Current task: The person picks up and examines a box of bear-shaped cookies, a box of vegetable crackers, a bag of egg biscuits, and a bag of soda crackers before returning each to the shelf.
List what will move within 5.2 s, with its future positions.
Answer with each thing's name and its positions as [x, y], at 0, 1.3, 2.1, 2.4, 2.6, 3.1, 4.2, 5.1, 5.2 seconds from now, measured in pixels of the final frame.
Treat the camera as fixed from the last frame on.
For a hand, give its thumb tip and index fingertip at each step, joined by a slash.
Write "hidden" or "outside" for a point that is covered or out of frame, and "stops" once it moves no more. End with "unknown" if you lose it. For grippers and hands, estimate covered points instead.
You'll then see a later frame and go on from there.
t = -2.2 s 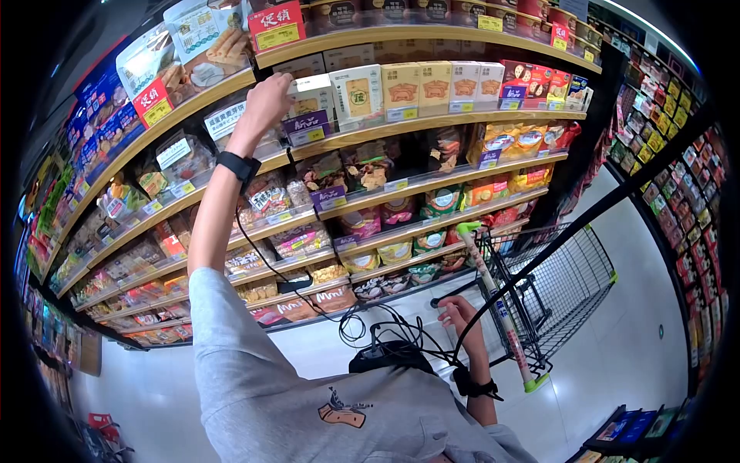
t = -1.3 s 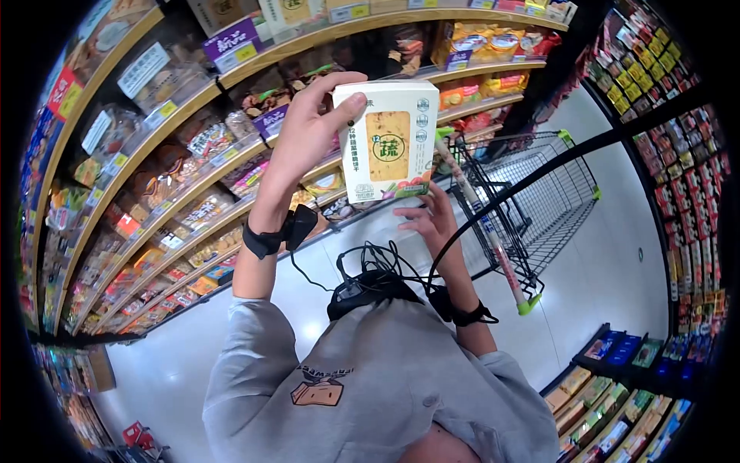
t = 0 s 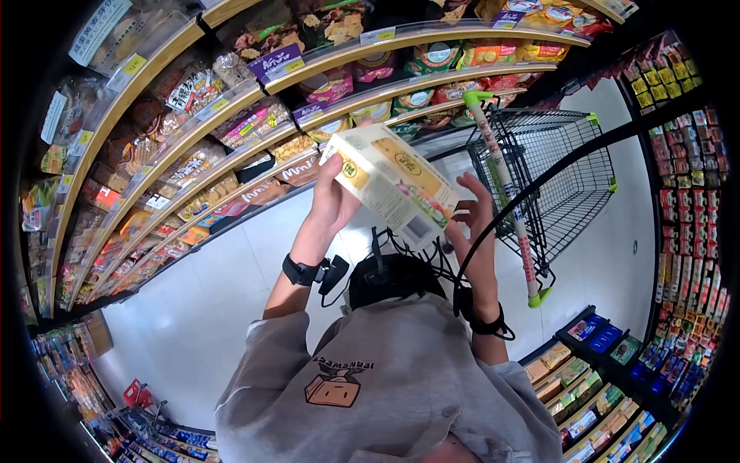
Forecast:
white vegetable cracker box: [391, 183] [459, 158] [504, 176] [526, 188] [535, 197] [532, 213] [485, 221] [479, 151] [484, 153]
left hand: [333, 149]/[368, 127] [429, 186]/[400, 143] [503, 189]/[461, 121] [541, 181]/[479, 120] [586, 200]/[508, 123] [555, 213]/[493, 141] [533, 299]/[501, 203] [479, 114]/[436, 64] [483, 114]/[446, 69]
right hand: [441, 221]/[469, 174] [508, 177]/[516, 123] [515, 205]/[528, 158] [519, 231]/[538, 174] [514, 234]/[541, 177] [515, 247]/[546, 196] [514, 203]/[483, 158] [502, 192]/[512, 139] [507, 192]/[514, 141]

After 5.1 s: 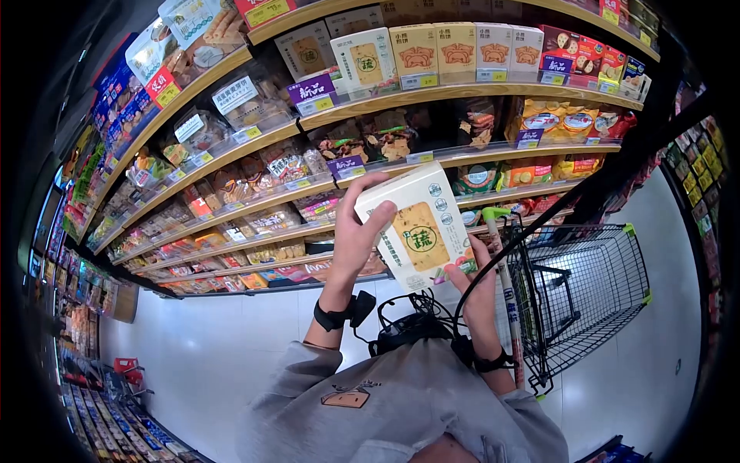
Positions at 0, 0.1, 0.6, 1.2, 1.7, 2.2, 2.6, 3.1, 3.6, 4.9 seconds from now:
white vegetable cracker box: [416, 229] [418, 230] [421, 235] [285, 67] [305, 64] [306, 60] [310, 69] [312, 73] [313, 76] [306, 70]
left hand: [392, 200]/[386, 177] [394, 200]/[391, 180] [415, 248]/[408, 196] [275, 76]/[267, 46] [299, 66]/[299, 39] [303, 61]/[296, 31] [313, 61]/[313, 36] [323, 58]/[316, 45] [324, 56]/[316, 43] [336, 67]/[339, 32]
right hand: [445, 265]/[464, 230] [448, 265]/[465, 231] [450, 274]/[471, 240] [488, 275]/[499, 247] [482, 282]/[491, 259] [469, 282]/[478, 253] [462, 277]/[464, 258] [455, 276]/[456, 260] [446, 276]/[444, 266] [499, 263]/[517, 253]

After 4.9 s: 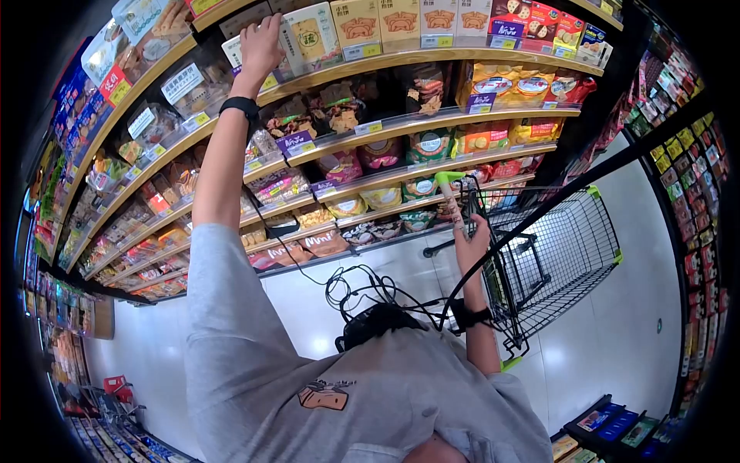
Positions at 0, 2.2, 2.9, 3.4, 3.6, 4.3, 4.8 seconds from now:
white vegetable cracker box: [254, 53] hidden hidden hidden [308, 47] stops

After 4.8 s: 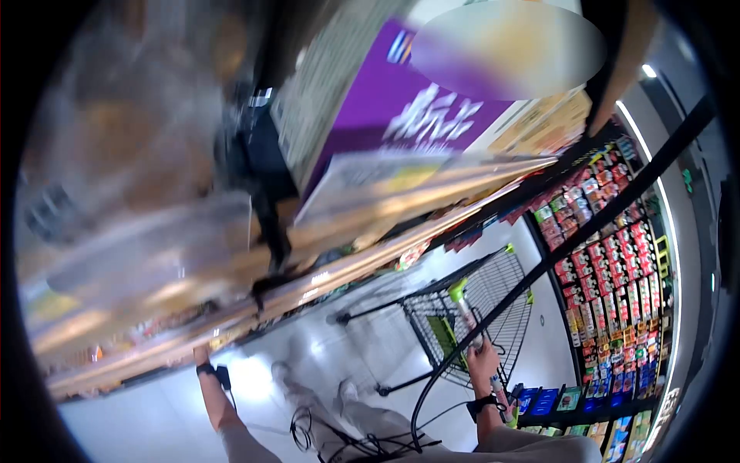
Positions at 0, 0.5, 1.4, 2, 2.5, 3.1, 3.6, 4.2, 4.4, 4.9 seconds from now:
bag of round egg biscuits: hidden [238, 399] outside outside outside outside [548, 409] [526, 449] stops
left hand: [200, 340]/[198, 337] [236, 406]/[225, 399] outside outside outside outside outside/[578, 460] outside outside outside
right hand: [473, 344]/[481, 345] [473, 350]/[481, 349] outside/[497, 460] [511, 462]/[501, 450] [521, 437]/[499, 435] outside/[532, 441] [549, 433]/[524, 432] [541, 438]/[513, 430] [526, 457]/[512, 434] [522, 460]/[513, 437]

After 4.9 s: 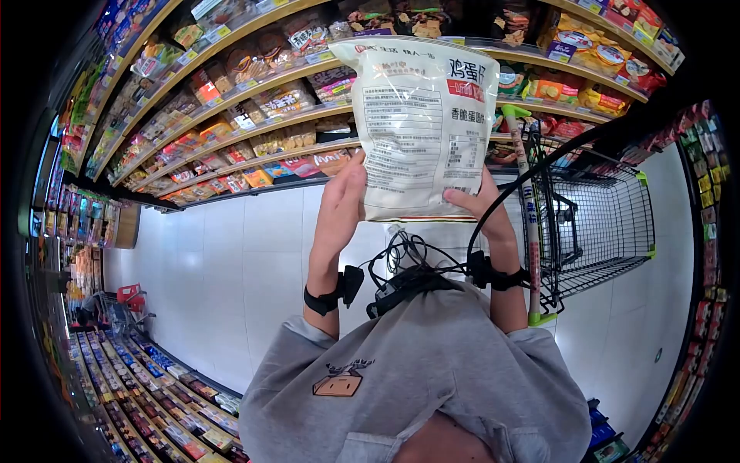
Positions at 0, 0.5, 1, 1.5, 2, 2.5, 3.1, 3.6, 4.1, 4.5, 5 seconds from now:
bag of round egg biscuits: [423, 130] [426, 124] [422, 126] [413, 131] [392, 151] [396, 145] [388, 131] [310, 180] [309, 170] [311, 160] [313, 158]
left hand: [363, 164]/[371, 150] [362, 158]/[361, 142] [365, 155]/[356, 133] [360, 151]/[359, 149] [333, 153]/[330, 158] [373, 177]/[352, 157] [385, 174]/[359, 149] [320, 181]/[368, 157] [321, 167]/[371, 139] [327, 153]/[368, 120] [325, 156]/[366, 125]
right hand: [444, 191]/[450, 152] [448, 196]/[454, 154] [448, 193]/[452, 156] [445, 200]/[449, 156] [427, 204]/[430, 162] [422, 197]/[428, 161] [420, 207]/[426, 155] [424, 205]/[405, 196] [407, 209]/[403, 201] [407, 210]/[411, 194] [401, 222]/[402, 220]

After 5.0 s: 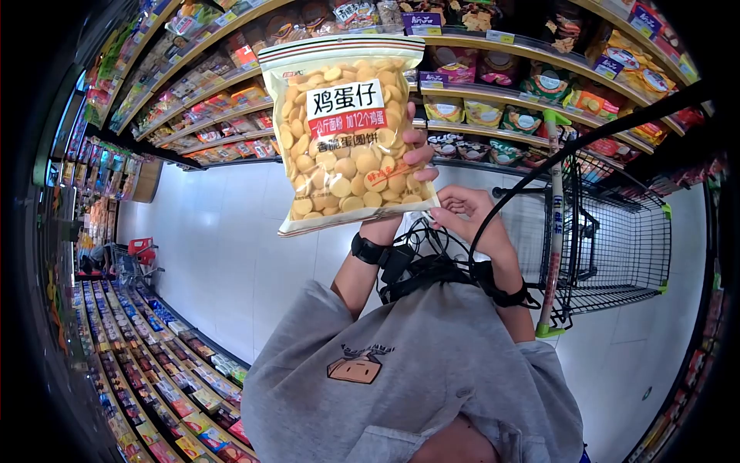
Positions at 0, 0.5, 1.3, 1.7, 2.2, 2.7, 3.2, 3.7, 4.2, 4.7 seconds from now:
bag of round egg biscuits: [349, 131] [327, 147] [338, 133] [357, 121] [367, 120] [376, 119] [382, 120] [386, 120] [387, 123] [382, 124]
left hand: [362, 131]/[410, 105] [350, 148]/[393, 127] [352, 137]/[403, 117] [369, 124]/[417, 106] [385, 123]/[423, 103] [390, 123]/[437, 107] [392, 127]/[453, 119] [401, 128]/[456, 120] [401, 128]/[454, 122] [393, 130]/[445, 124]
right hand: [432, 211]/[432, 209] [422, 224]/[426, 222] [427, 220]/[432, 226] [433, 216]/[435, 223] [438, 214]/[439, 220] [442, 207]/[443, 217] [451, 207]/[449, 220] [456, 220]/[443, 218] [453, 222]/[443, 221] [448, 222]/[439, 221]

